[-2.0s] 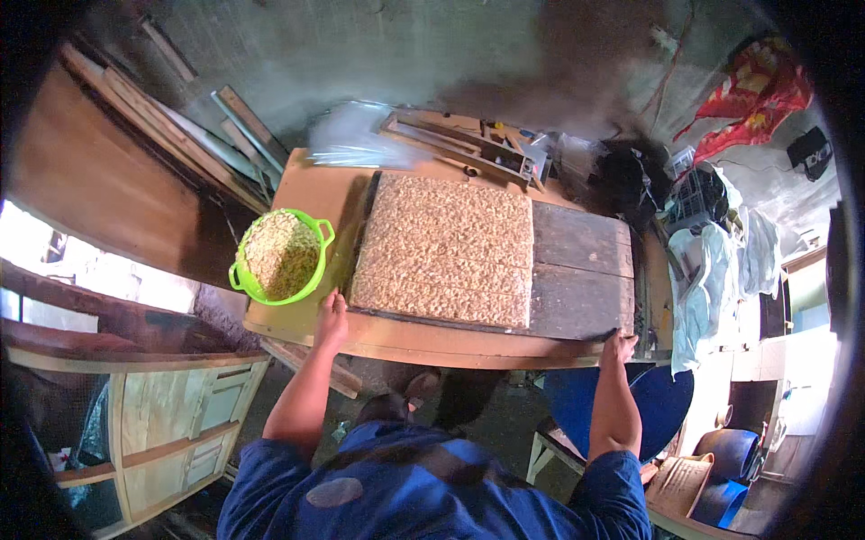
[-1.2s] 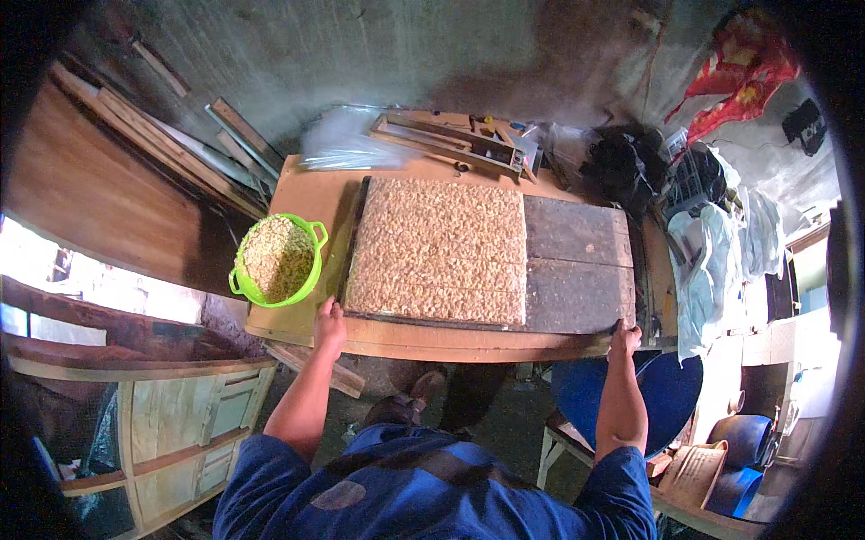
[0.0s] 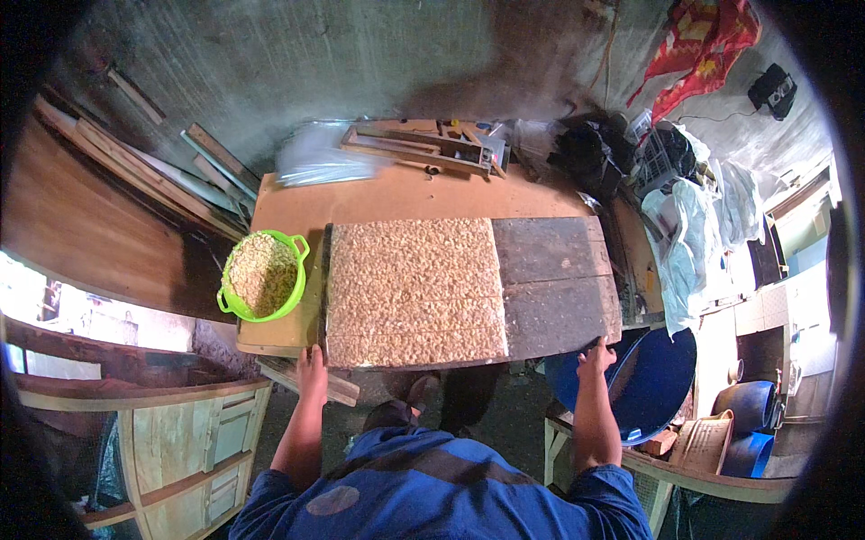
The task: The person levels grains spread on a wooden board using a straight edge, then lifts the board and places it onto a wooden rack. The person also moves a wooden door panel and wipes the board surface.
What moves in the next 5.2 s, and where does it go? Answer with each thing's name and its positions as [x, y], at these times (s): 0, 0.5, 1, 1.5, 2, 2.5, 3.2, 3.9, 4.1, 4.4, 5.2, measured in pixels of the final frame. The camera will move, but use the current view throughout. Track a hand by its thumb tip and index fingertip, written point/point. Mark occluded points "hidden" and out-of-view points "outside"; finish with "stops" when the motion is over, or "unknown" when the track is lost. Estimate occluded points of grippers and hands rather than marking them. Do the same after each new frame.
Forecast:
dark wooden board with bagged grains: [469, 290] [471, 296] [471, 302] [470, 306] [478, 331] [490, 371] [509, 425] [491, 486] [487, 514] outside outside
left hand: [316, 346]/[306, 347] [316, 353]/[314, 353] [315, 338]/[326, 342] [310, 335]/[316, 340] [288, 344]/[300, 347] [279, 356]/[295, 357] [298, 336]/[319, 338] [364, 306]/[375, 308] [393, 336]/[399, 341] [428, 395]/[434, 404] [473, 510]/[468, 505]
right hand: [604, 334]/[606, 343] [590, 338]/[583, 338] [589, 341]/[573, 341] [578, 340]/[567, 337] [574, 386]/[564, 381] [568, 433]/[558, 436] [545, 506]/[542, 489] outside outside outside outside

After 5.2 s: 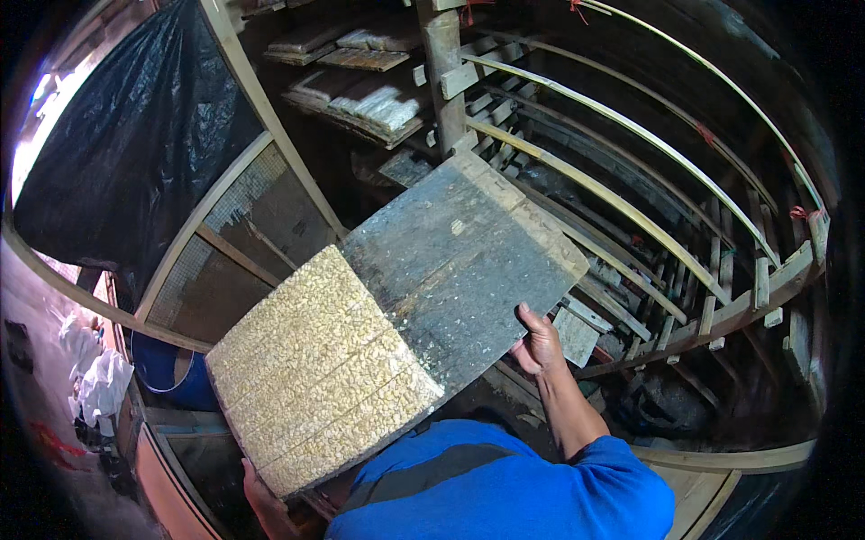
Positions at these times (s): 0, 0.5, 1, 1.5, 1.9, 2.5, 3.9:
dark wooden board with bagged grains: [389, 321] [426, 284] [446, 262] [455, 246] [464, 233] [457, 234] [446, 258]
left hand: [242, 458]/[262, 445] [250, 418]/[273, 405] [267, 396]/[289, 385] [284, 389]/[308, 377] [299, 386]/[322, 377] [311, 385]/[337, 375] [341, 375]/[355, 368]
right hand: [523, 305]/[512, 294] [561, 272]/[551, 262] [576, 245]/[566, 235] [584, 222]/[570, 215] [585, 205]/[572, 201] [590, 201]/[574, 198] [394, 434]/[421, 379]

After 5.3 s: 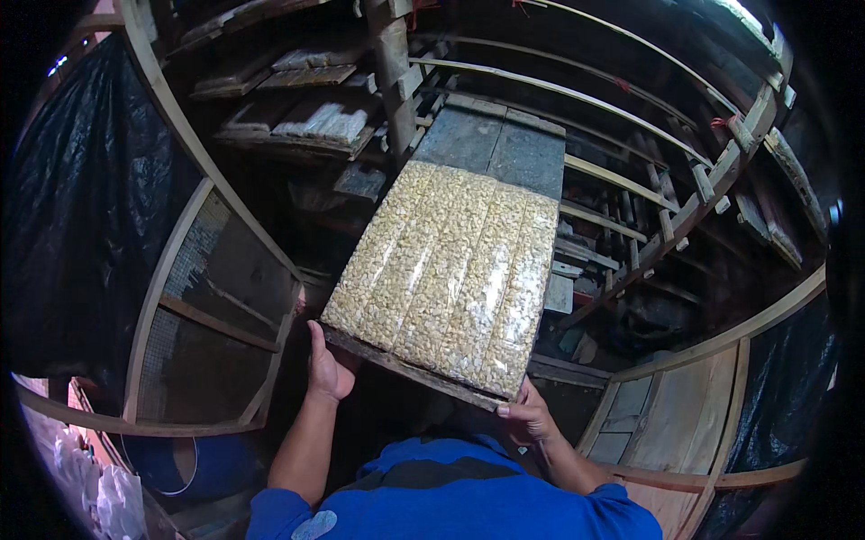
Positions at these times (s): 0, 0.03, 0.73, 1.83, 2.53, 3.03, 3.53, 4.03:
dark wooden board with bagged grains: [462, 240] [459, 242] [488, 215] [497, 131] stops
left hand: [307, 322]/[345, 303] [306, 323]/[344, 304] [348, 297]/[377, 286] [385, 177]/[402, 187] [390, 160]/[411, 167] [397, 152]/[416, 160] [389, 165]/[407, 181] [280, 357]/[298, 353]
right hand: [500, 412]/[496, 363] [498, 412]/[495, 363] [522, 370]/[519, 325] [543, 232]/[532, 210] [544, 212]/[534, 194] [547, 205]/[537, 189] [554, 209]/[536, 197] [514, 325]/[514, 322]

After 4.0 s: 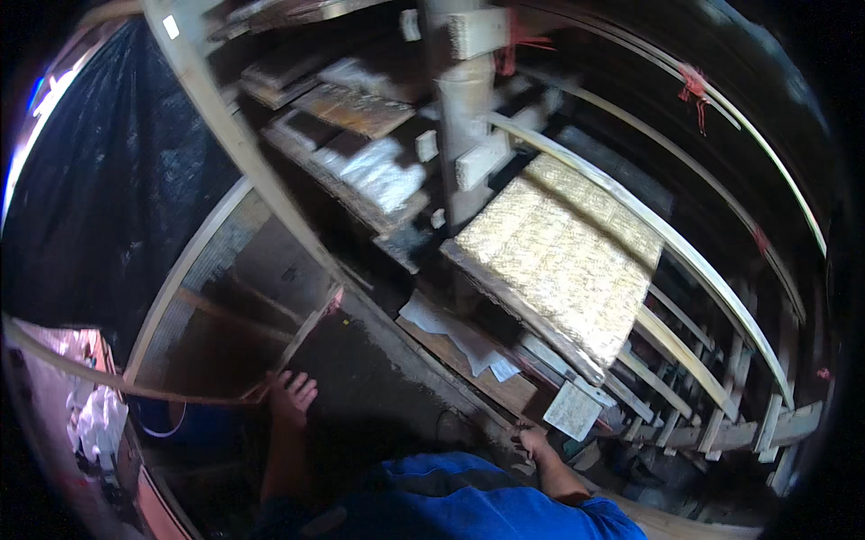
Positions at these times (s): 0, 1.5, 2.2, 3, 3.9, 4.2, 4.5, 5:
wooden door with wire mesh and black tarp: [170, 281] [170, 281] [214, 268] [273, 304] [374, 308] [388, 293] [406, 289] [405, 295]
left hand: [266, 374]/[289, 372] [166, 388]/[147, 395] [152, 383]/[125, 397] [296, 392]/[222, 393] [442, 344]/[427, 282] [462, 322]/[453, 257] [470, 310]/[459, 240] [443, 344]/[446, 283]
right hand: [508, 429]/[513, 422] [444, 501]/[447, 505] outside outside outside outside outside outside

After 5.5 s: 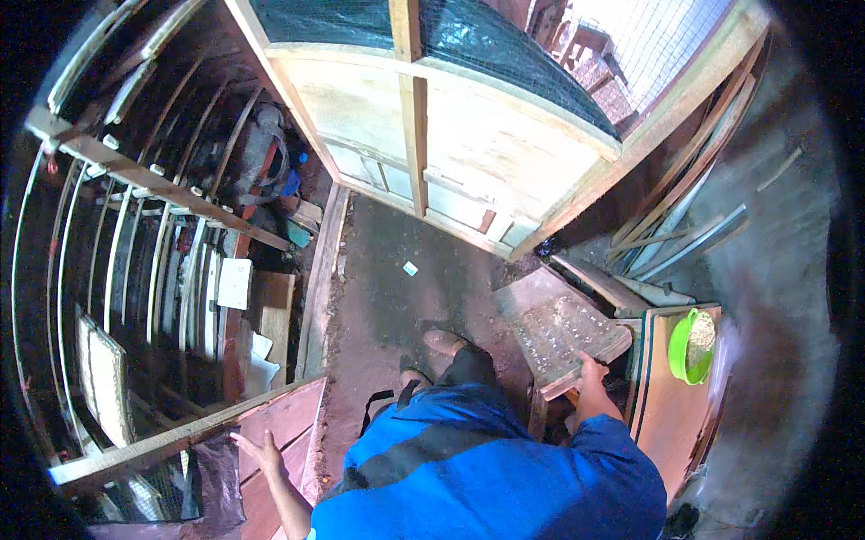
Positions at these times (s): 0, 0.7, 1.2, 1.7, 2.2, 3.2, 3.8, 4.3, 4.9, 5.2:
brown wooden board with white spots: [558, 328] [542, 362] [559, 351] [568, 343] [568, 343] [559, 336] [552, 328] [517, 367] [520, 427] [517, 437]
wooden door with plywood panels, mesh and tarp: [409, 70] [409, 70] [409, 70] [431, 107] [360, 162] [225, 227] [268, 184] stops
left hand: [265, 429]/[232, 430] [339, 375]/[321, 349] [531, 300]/[518, 235] [578, 220]/[544, 185] [433, 344]/[374, 311] [173, 416]/[164, 416] [160, 384]/[163, 396] [428, 338]/[423, 278] [506, 422]/[520, 397] [513, 447]/[538, 418]
right hand: [580, 352]/[601, 362] [564, 351]/[592, 348] [543, 341]/[571, 336] [545, 350]/[573, 343] [541, 353]/[572, 343] [542, 346]/[570, 339] [539, 370]/[570, 346] [507, 402]/[527, 363] [512, 429]/[537, 398] [528, 504]/[535, 493]

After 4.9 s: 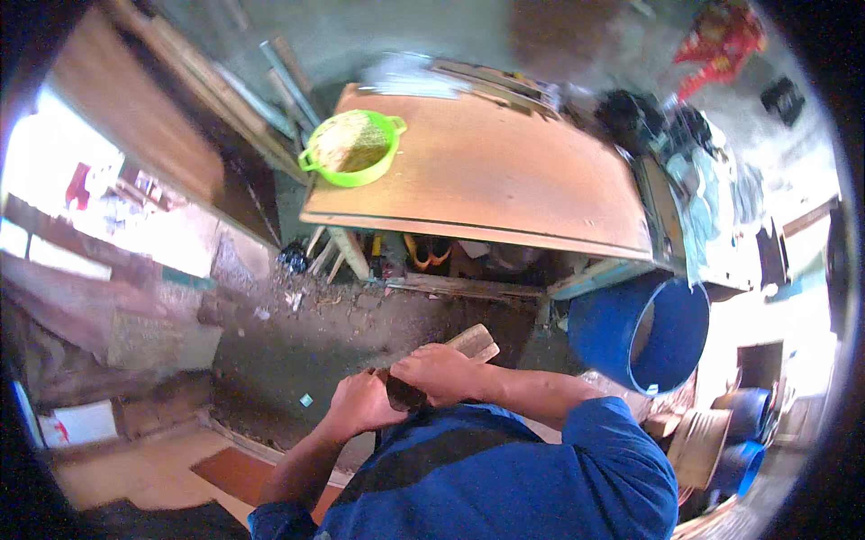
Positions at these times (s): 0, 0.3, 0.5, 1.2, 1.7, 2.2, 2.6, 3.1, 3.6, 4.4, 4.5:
brown wooden board with white spots: [439, 364] [470, 358] [505, 352] [501, 319] [517, 256] [506, 229] [517, 217] [519, 209] stops
left hand: [408, 408]/[390, 382] [437, 406]/[415, 368] [470, 401]/[451, 357] [486, 427]/[435, 333] [356, 282]/[362, 249] [378, 221]/[395, 222] [371, 223]/[387, 225] [354, 207]/[372, 208] [377, 202]/[375, 212] [400, 201]/[379, 197] [399, 201]/[377, 195]
right hand: [423, 396]/[389, 371] [514, 397]/[505, 384] [535, 385]/[526, 386] [553, 350]/[519, 334] [600, 326]/[578, 312] [610, 296]/[596, 296] [602, 268]/[593, 272] [583, 262]/[574, 267] [586, 256]/[577, 262] [589, 258]/[573, 268] [589, 258]/[571, 268]

